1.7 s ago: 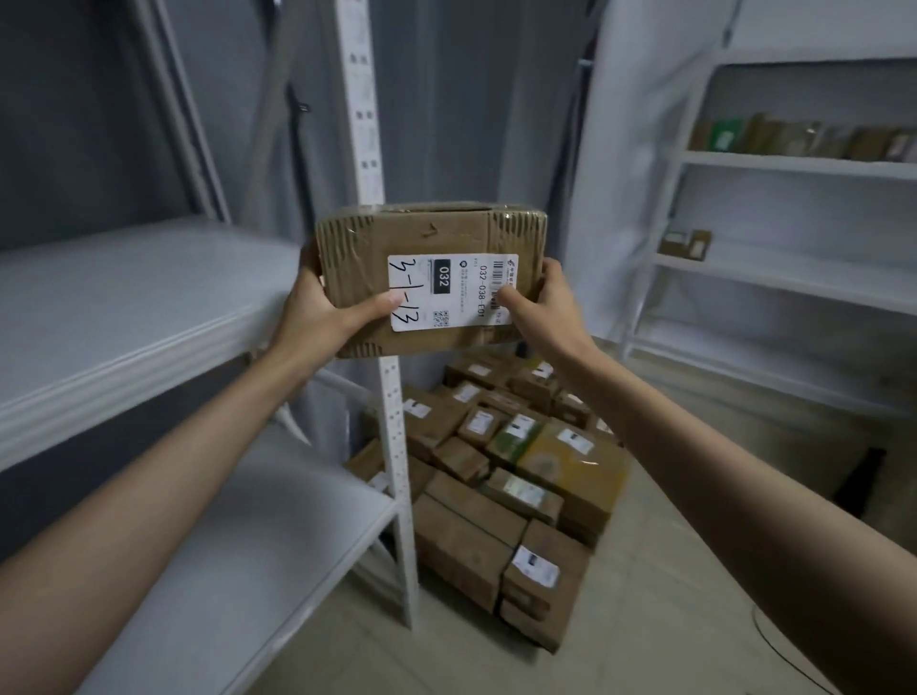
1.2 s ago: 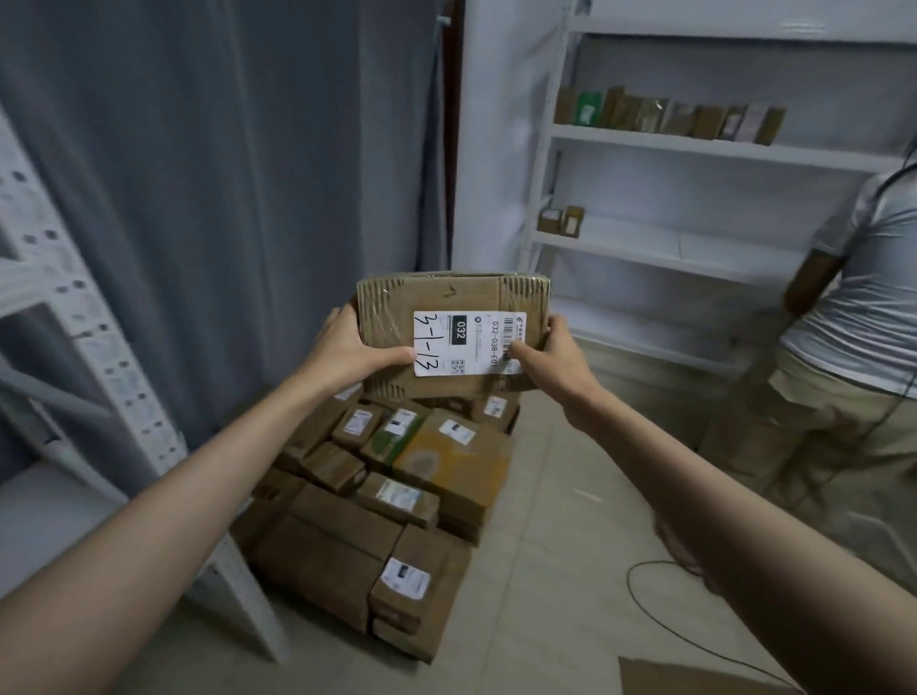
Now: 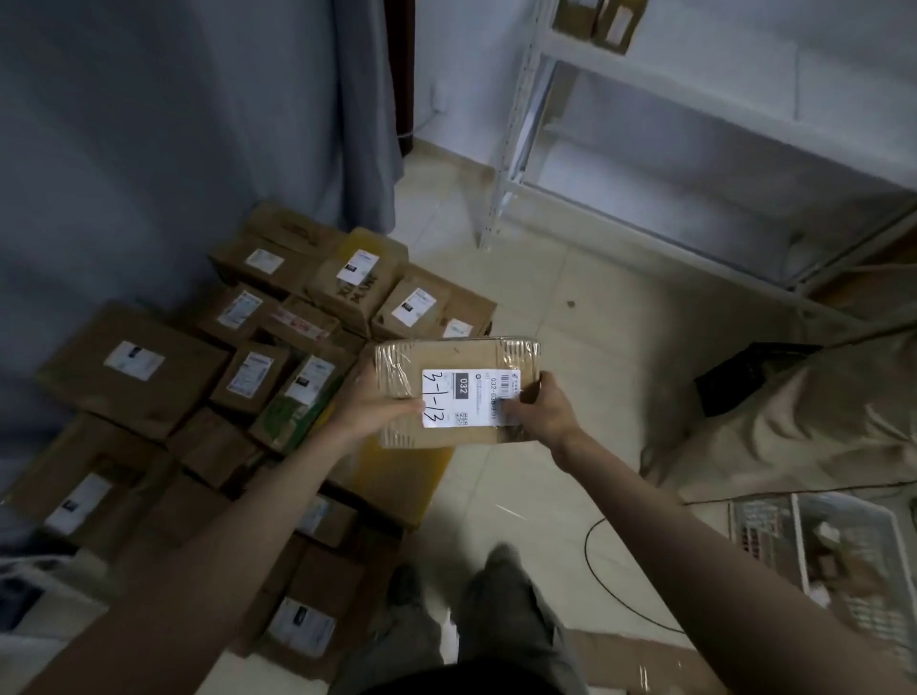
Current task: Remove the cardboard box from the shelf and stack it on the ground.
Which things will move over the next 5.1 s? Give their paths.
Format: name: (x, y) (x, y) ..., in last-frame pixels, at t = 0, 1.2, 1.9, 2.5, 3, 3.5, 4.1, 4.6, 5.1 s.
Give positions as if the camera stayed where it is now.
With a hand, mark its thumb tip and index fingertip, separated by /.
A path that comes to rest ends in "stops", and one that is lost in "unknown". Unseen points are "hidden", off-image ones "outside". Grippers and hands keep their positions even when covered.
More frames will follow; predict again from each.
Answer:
small flat cardboard box marked 3-1-13: (457, 391) (458, 335) stops
left hand: (424, 408)/(407, 369) (457, 343)/(438, 350) (423, 338)/(398, 336) (233, 444)/(174, 437) unknown
right hand: (503, 402)/(525, 382) (471, 318)/(471, 306) (433, 316)/(434, 308) (244, 390)/(217, 385) outside unknown

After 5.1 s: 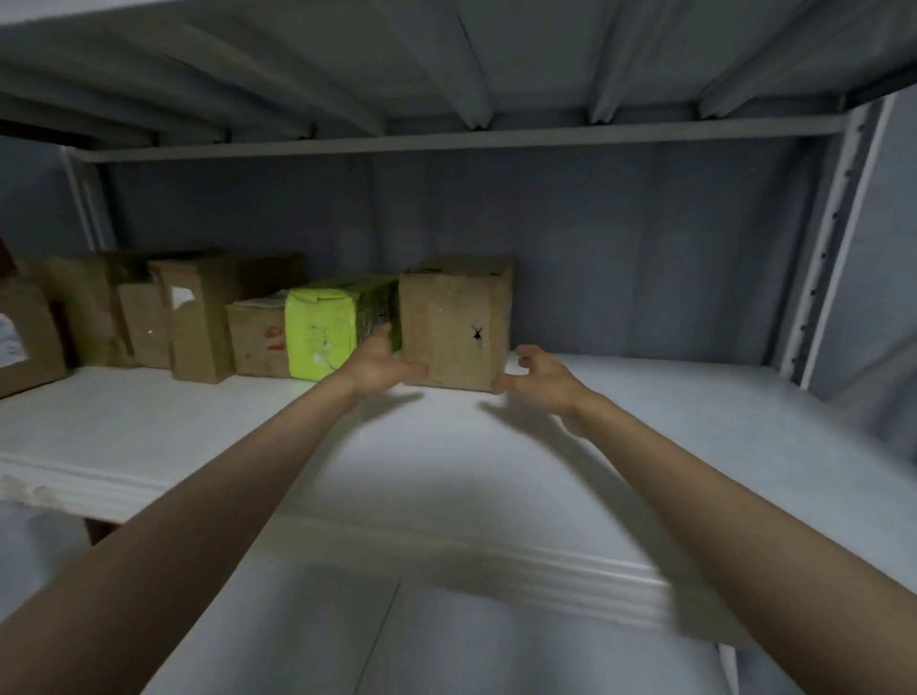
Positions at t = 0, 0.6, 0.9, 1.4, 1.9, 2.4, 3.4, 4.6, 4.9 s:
large cardboard box marked 3-1-2: (457, 322) (463, 327) (476, 333) (599, 389) (819, 478) outside hidden hidden hidden
left hand: (428, 371)/(394, 328) (452, 353)/(417, 319) (504, 342)/(401, 279) (688, 434)/(498, 316) outside/(665, 394) unknown
right hand: (493, 382)/(517, 348) (486, 367)/(494, 338) (514, 381)/(509, 330) (707, 518)/(668, 409) outside unknown

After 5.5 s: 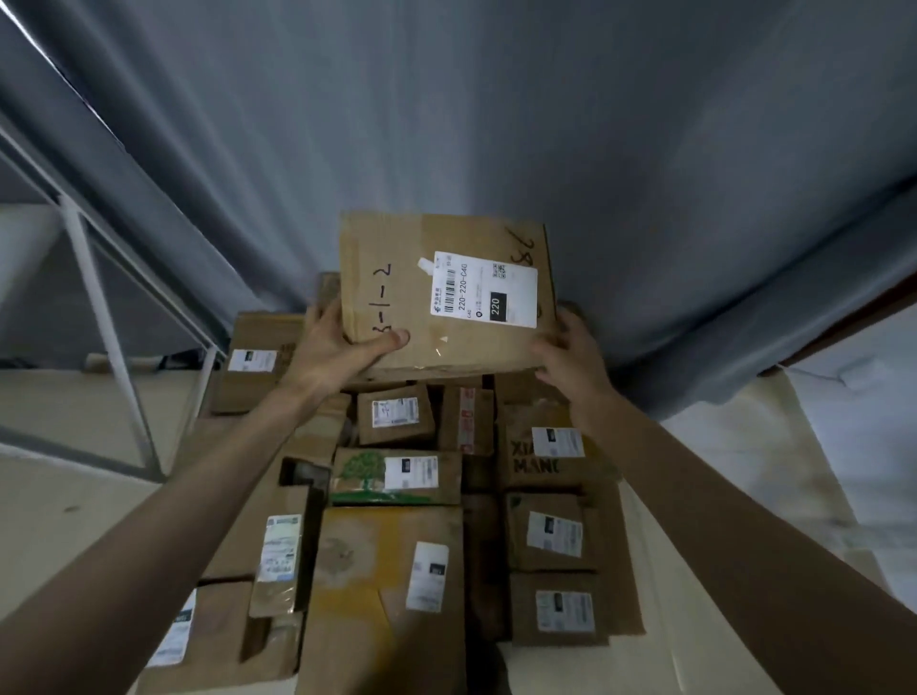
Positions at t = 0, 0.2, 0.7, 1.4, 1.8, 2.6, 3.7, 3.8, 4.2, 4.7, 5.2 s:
large cardboard box marked 3-1-2: (447, 294) (454, 339) (439, 396) (444, 404) stops
left hand: (409, 335)/(373, 300) (429, 363)/(402, 337) (412, 417)/(391, 395) (331, 446)/(309, 407) outside unknown
right hand: (527, 338)/(548, 303) (516, 364)/(531, 341) (485, 423)/(493, 405) (384, 420)/(381, 383) outside unknown

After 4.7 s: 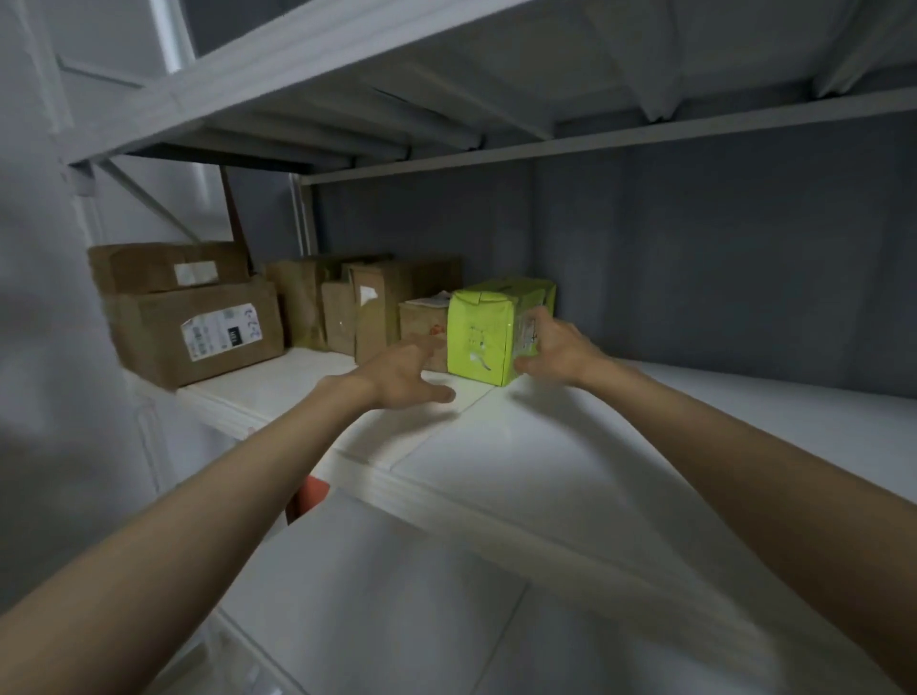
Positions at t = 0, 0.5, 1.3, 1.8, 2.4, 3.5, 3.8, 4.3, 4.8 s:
lime green box: (500, 330) (496, 331) (564, 374) (842, 550) hidden hidden hidden outside outside
left hand: (453, 393)/(444, 342) (474, 328)/(447, 272) (531, 346)/(522, 304) (781, 523)/(659, 368) unknown
right hand: (514, 363)/(527, 318) (502, 341)/(514, 280) (629, 355)/(678, 309) outside unknown

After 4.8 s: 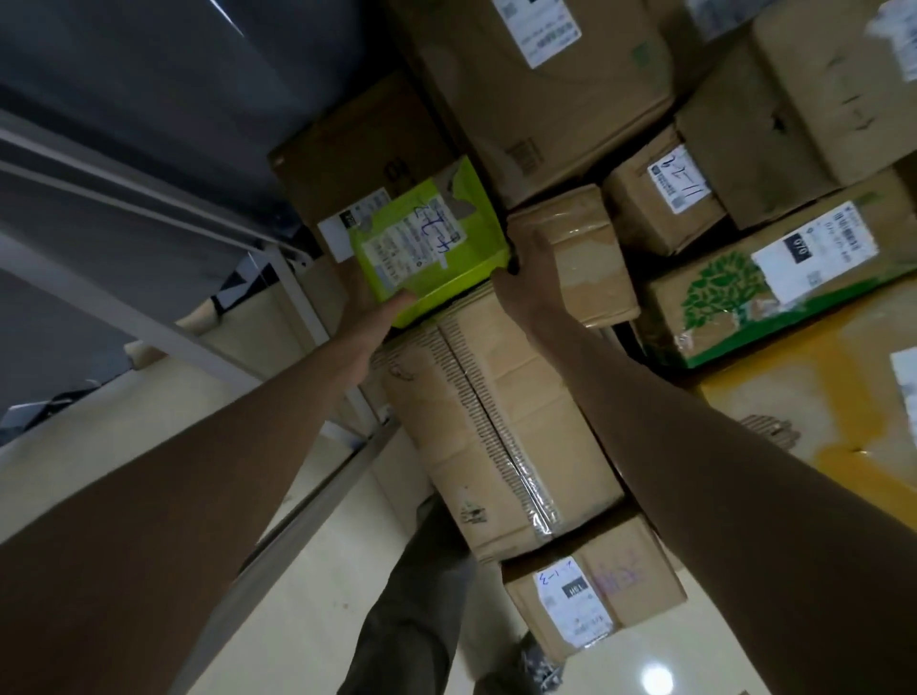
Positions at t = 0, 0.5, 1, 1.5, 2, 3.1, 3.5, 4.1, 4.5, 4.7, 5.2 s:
lime green box: (428, 241) (438, 259) stops
left hand: (416, 288)/(369, 264) (510, 414)/(451, 311) unknown
right hand: (503, 280)/(501, 241) (682, 456)/(682, 355) unknown

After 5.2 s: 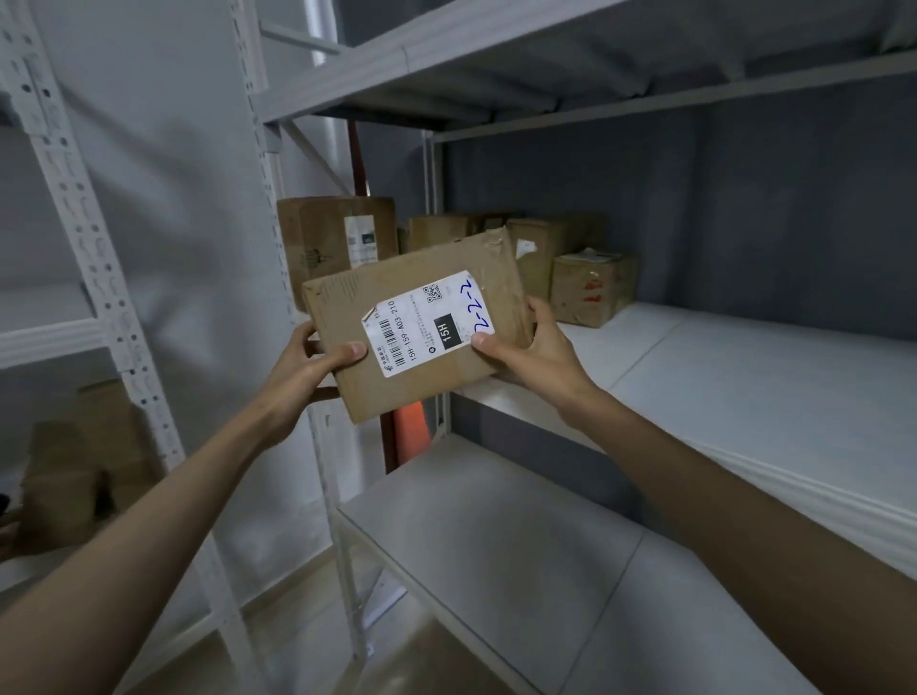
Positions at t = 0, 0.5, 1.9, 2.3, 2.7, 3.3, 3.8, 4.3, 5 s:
cardboard box marked 2-2-2: (418, 324) (653, 446) hidden hidden hidden hidden hidden hidden hidden
left hand: (361, 347)/(340, 321) (553, 458)/(512, 388) unknown
right hand: (472, 334)/(512, 296) (769, 572)/(873, 479) unknown

